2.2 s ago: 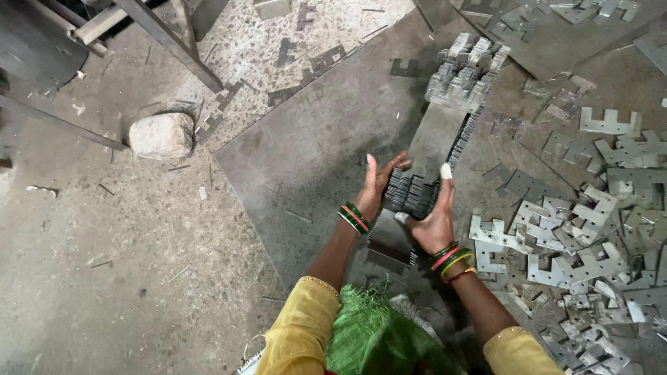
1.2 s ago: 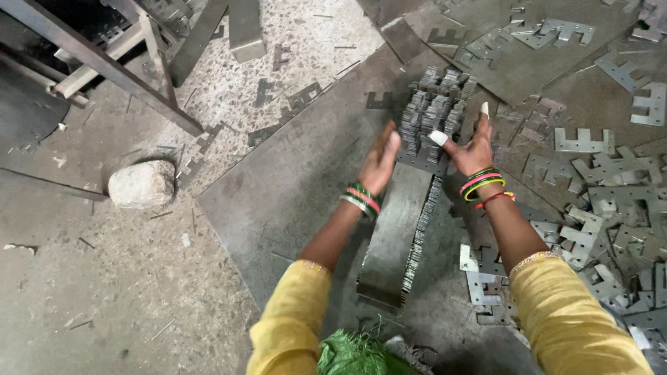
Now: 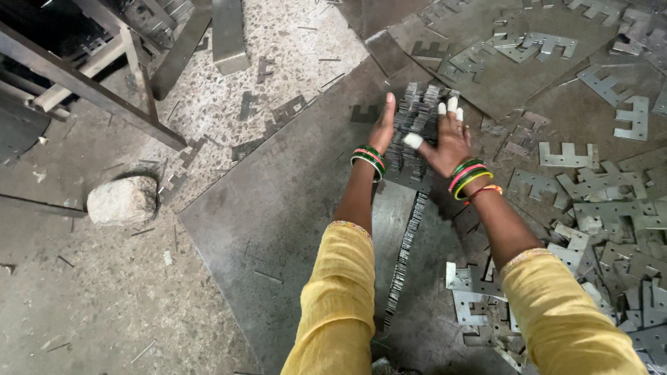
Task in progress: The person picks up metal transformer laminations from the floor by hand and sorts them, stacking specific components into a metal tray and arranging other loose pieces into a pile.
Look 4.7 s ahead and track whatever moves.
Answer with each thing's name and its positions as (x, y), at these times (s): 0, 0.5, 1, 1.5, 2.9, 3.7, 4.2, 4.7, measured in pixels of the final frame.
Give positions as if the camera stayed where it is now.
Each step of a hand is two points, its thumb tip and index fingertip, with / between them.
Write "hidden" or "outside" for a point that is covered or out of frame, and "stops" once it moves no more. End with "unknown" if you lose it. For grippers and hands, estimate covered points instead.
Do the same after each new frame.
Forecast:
bundle of upright E-shaped laminations: (413, 152) (416, 152) (402, 151) (424, 168) stops
long metal strip tray: (388, 245) (388, 245) (377, 238) (386, 241) (401, 262) stops
small stack of flat E-shaped laminations: hidden hidden hidden hidden (531, 288) (547, 357) (490, 305) (474, 300)
left hand: (393, 98)/(391, 95) (388, 113)/(379, 100) (377, 331)/(383, 325) (376, 327)/(389, 319) (514, 292)/(524, 270) (552, 346)/(556, 341) (504, 288)/(502, 285) (480, 285)/(480, 273)
right hand: (411, 141)/(446, 107) (414, 174)/(449, 122) (409, 178)/(398, 141) (498, 226)/(513, 192) (590, 356)/(591, 340) outside/(619, 351) (530, 365)/(529, 335) (540, 355)/(534, 330)

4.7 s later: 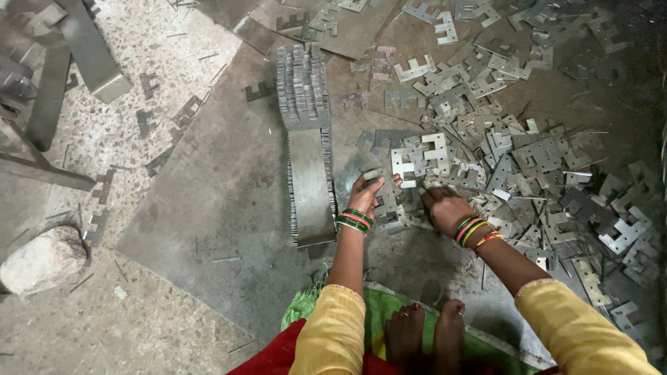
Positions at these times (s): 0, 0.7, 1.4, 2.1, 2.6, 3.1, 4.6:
small stack of flat E-shaped laminations: (384, 194) (400, 195) (405, 199) (378, 184) (376, 184) (385, 190) (373, 185)
E-shaped lamination: (437, 152) (437, 152) (461, 157) hidden hidden hidden hidden
E-shaped lamination: (415, 206) (444, 192) hidden hidden hidden hidden hidden
left hand: (382, 180)/(381, 172) (404, 181)/(400, 174) (393, 168)/(421, 180) (359, 165)/(376, 163) (355, 164)/(371, 160) (358, 164)/(390, 165) (335, 174)/(377, 168)
right hand: (442, 211)/(434, 197) (463, 183)/(460, 175) (476, 163)/(484, 153) (445, 152)/(454, 140) (430, 155)/(447, 143) (434, 169)/(462, 152) (429, 159)/(435, 152)

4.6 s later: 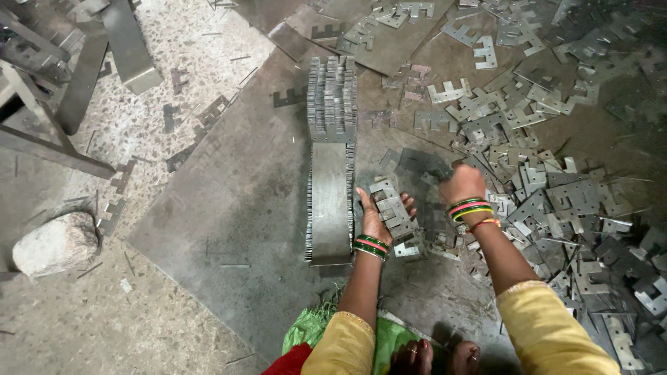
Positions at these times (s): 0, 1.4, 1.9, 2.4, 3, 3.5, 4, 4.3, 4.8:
small stack of flat E-shaped laminations: (392, 207) (386, 210) (395, 212) (395, 215) (412, 213) (432, 218) (429, 216) (387, 197) (398, 213)
left hand: (354, 193)/(397, 190) (346, 194)/(384, 188) (357, 189)/(400, 189) (359, 189)/(398, 192) (382, 184)/(419, 194) (409, 185)/(430, 191) (428, 192)/(434, 191) (358, 173)/(387, 174) (381, 184)/(403, 192)
right hand: (451, 187)/(457, 180) (404, 180)/(419, 156) (440, 191)/(437, 169) (452, 196)/(453, 181) (452, 214)/(449, 197) (461, 204)/(462, 199) (467, 201)/(469, 190) (402, 248)/(414, 233) (459, 231)/(459, 211)

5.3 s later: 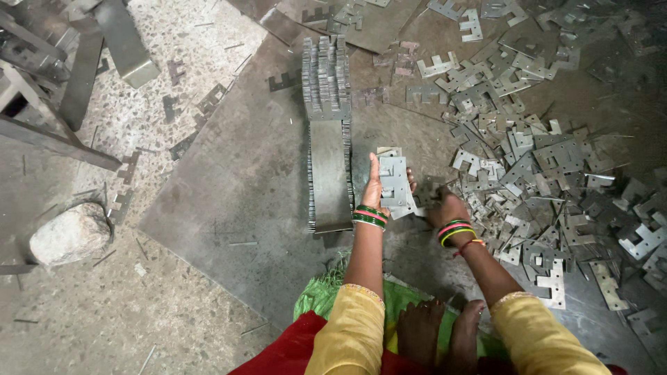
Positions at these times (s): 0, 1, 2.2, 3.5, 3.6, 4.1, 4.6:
small stack of flat E-shaped laminations: (395, 183) (405, 188) (412, 187) (442, 195) stops
left hand: (368, 155)/(401, 164) (377, 159)/(414, 170) (394, 158)/(417, 167) (435, 166)/(450, 178) (430, 164)/(447, 175) (430, 172)/(444, 179) (421, 173)/(449, 179)
right hand: (427, 207)/(439, 194) (458, 209)/(459, 199) (438, 204)/(441, 190) (506, 200)/(508, 194) (494, 193)/(484, 174) (491, 194)/(478, 177) (497, 174)/(494, 163)

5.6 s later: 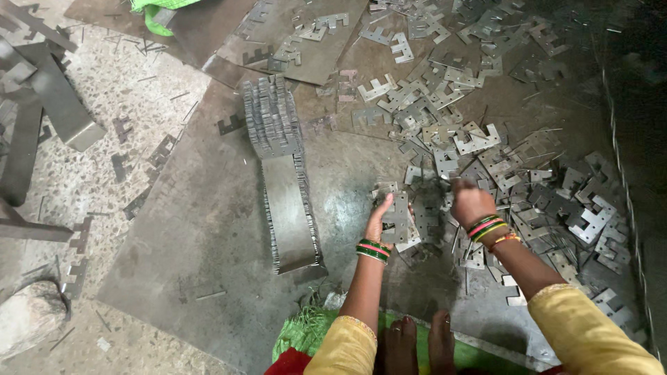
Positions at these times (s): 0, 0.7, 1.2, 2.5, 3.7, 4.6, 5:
small stack of flat E-shaped laminations: (396, 217) (391, 216) (394, 216) (384, 217) (378, 216) (380, 217) (383, 220)
left hand: (388, 196)/(402, 200) (373, 192)/(393, 192) (382, 198)/(395, 198) (359, 195)/(385, 198) (348, 198)/(373, 195) (351, 199)/(373, 198) (364, 200)/(373, 198)
right hand: (461, 198)/(459, 187) (428, 226)/(435, 224) (447, 206)/(451, 197) (429, 203)/(431, 184) (418, 194)/(433, 184) (425, 202)/(417, 186) (427, 248)/(421, 236)

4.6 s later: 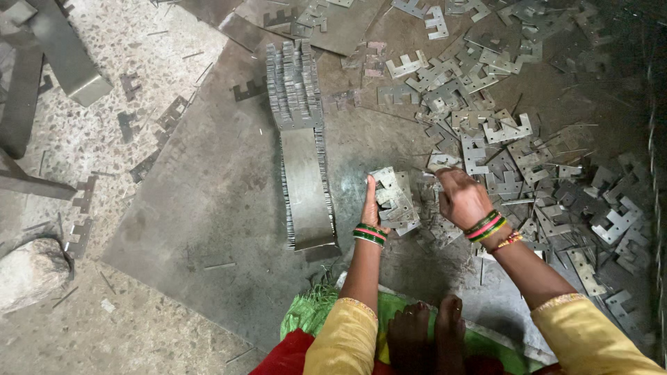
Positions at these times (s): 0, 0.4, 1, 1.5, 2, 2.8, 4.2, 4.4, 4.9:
small stack of flat E-shaped laminations: (395, 200) (398, 203) (405, 202) (398, 202) (408, 203) (409, 206) (396, 199) (396, 198) (396, 203)
dark E-shaped lamination: hidden hidden hidden hidden hidden hidden (437, 175) (399, 182) hidden
left hand: (367, 179)/(389, 180) (381, 181)/(389, 179) (383, 183)/(397, 183) (369, 179)/(394, 180) (388, 184)/(402, 185) (386, 183)/(404, 182) (368, 182)/(390, 178) (367, 186)/(391, 182) (372, 183)/(390, 181)
right hand: (446, 188)/(440, 171) (439, 235)/(434, 223) (450, 232)/(436, 214) (445, 222)/(443, 205) (463, 170)/(480, 163) (455, 184)/(450, 176) (447, 176)/(452, 165) (435, 181)/(439, 168) (462, 200)/(472, 183)

